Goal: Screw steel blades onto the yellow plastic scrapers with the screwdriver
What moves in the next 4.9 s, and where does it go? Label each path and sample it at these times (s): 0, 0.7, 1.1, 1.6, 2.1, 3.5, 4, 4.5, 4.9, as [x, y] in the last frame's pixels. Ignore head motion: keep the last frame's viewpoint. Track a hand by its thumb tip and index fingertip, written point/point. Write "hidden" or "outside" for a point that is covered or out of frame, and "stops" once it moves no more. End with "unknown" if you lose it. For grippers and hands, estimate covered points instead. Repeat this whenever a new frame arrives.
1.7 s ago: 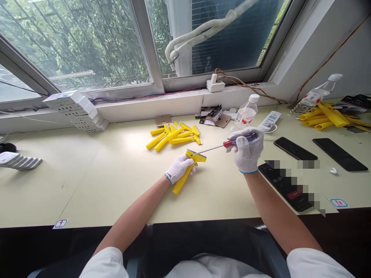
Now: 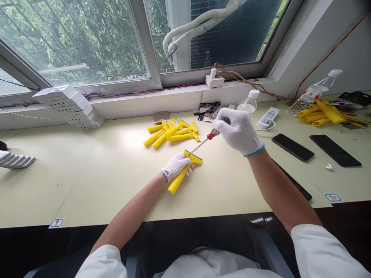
red-handled screwdriver: [211, 135] [206, 134] [207, 135] [208, 136] hidden [207, 135] [206, 137] [204, 137] [203, 136]
right hand: [214, 123]/[219, 129] [208, 129]/[210, 130] [204, 125]/[216, 126] [209, 123]/[209, 123] unknown

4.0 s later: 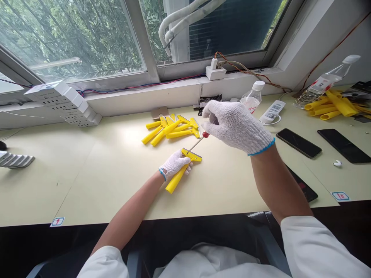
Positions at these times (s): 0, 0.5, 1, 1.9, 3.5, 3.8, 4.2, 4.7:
red-handled screwdriver: [205, 134] [203, 134] [201, 134] [214, 122] [209, 125] [204, 135] [197, 157] [195, 162]
steel blade: [194, 153] [193, 152] [194, 153] [191, 150] [184, 148] [180, 146] [175, 146] [175, 146]
yellow clamp plate: [192, 156] [192, 156] [193, 157] [190, 154] [184, 151] [180, 149] [175, 149] [175, 149]
left hand: [192, 161]/[190, 158] [192, 162]/[189, 158] [192, 162]/[189, 158] [191, 161]/[190, 162] [188, 155]/[188, 159] [185, 152]/[185, 154] stops

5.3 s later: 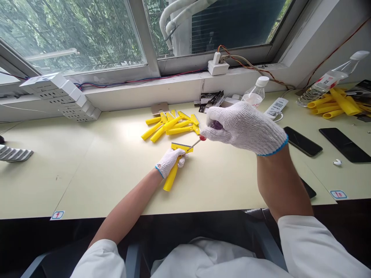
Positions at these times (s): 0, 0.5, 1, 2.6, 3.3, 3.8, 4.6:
red-handled screwdriver: [203, 137] [206, 133] [209, 131] [206, 130] [209, 134] [209, 134] [204, 136]
right hand: [202, 131]/[213, 130] [204, 121]/[208, 124] [210, 118]/[214, 120] [210, 124]/[201, 122] [208, 120]/[207, 119] [213, 124]/[207, 123] [203, 127]/[199, 116]

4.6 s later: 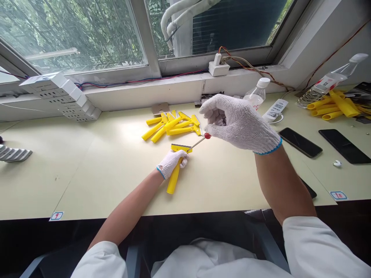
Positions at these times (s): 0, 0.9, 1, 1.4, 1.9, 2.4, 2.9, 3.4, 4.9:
red-handled screwdriver: [207, 136] [227, 135] [223, 139] [220, 137] stops
yellow plastic scraper: [176, 171] [177, 170] [177, 170] [177, 170] [178, 170] [178, 173] [176, 176] [175, 175] [169, 160]
steel blade: [182, 146] [182, 145] [183, 145] [186, 145] [186, 145] [185, 147] [185, 148] [187, 150] [168, 138]
yellow clamp plate: [181, 149] [182, 149] [183, 149] [185, 149] [185, 148] [185, 150] [185, 153] [187, 154] [168, 142]
left hand: [187, 155]/[188, 157] [188, 156]/[188, 157] [188, 156]/[188, 157] [190, 156]/[192, 159] [191, 155]/[193, 159] [193, 158]/[193, 161] [191, 161]/[191, 166] [192, 162]/[191, 164] [175, 143]/[173, 144]
right hand: [205, 127]/[202, 117] [219, 131]/[222, 133] [219, 138]/[220, 136] [219, 139]/[222, 137] [219, 138]/[222, 136] [196, 153]/[193, 154] [190, 158]/[193, 160] [198, 157]/[196, 156] [195, 151]/[200, 133]

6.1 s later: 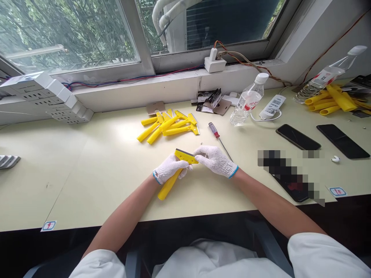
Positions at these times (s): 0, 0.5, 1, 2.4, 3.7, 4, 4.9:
red-handled screwdriver: [218, 137] [218, 137] [218, 137] [218, 137] [218, 137] [216, 133] [241, 122]
yellow plastic scraper: [173, 178] [173, 175] [166, 164] [161, 161] hidden hidden [146, 157]
steel blade: [185, 152] [197, 141] [187, 160] [162, 156] stops
yellow clamp plate: [185, 157] [197, 145] [191, 159] [170, 154] stops
yellow plastic scraper: [169, 123] [169, 123] [169, 123] [169, 123] [169, 123] [173, 120] [186, 170]
left hand: [189, 165]/[191, 169] [190, 163]/[190, 166] [171, 150]/[166, 142] [167, 153]/[164, 147] [169, 134]/[165, 126] [175, 124]/[170, 122] [194, 164]/[197, 160]
right hand: [196, 155]/[194, 155] [207, 141]/[208, 146] [196, 154]/[200, 157] [192, 164]/[189, 157] [182, 157]/[178, 140] [212, 133]/[217, 128] [251, 112]/[247, 114]

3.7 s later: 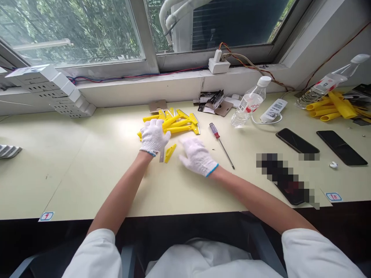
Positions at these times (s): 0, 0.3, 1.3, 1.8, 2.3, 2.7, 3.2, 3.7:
red-handled screwdriver: [218, 137] [217, 134] [242, 124] [243, 127] [242, 126] [235, 129] [230, 132] [210, 133]
yellow plastic scraper: [171, 121] [174, 119] [186, 168] [184, 161] [187, 170] [189, 172] [185, 174] [184, 178]
left hand: [170, 133]/[167, 124] [176, 124]/[172, 121] [194, 163]/[196, 160] [193, 161]/[190, 150] [192, 159]/[189, 154] [193, 161]/[181, 154] [195, 164]/[192, 158] [195, 164]/[191, 160]
right hand: [182, 156]/[179, 139] [212, 134]/[218, 130] [252, 114]/[248, 117] [252, 119]/[251, 120] [249, 119]/[248, 123] [243, 123]/[244, 122] [237, 129]/[243, 124] [207, 137]/[209, 119]

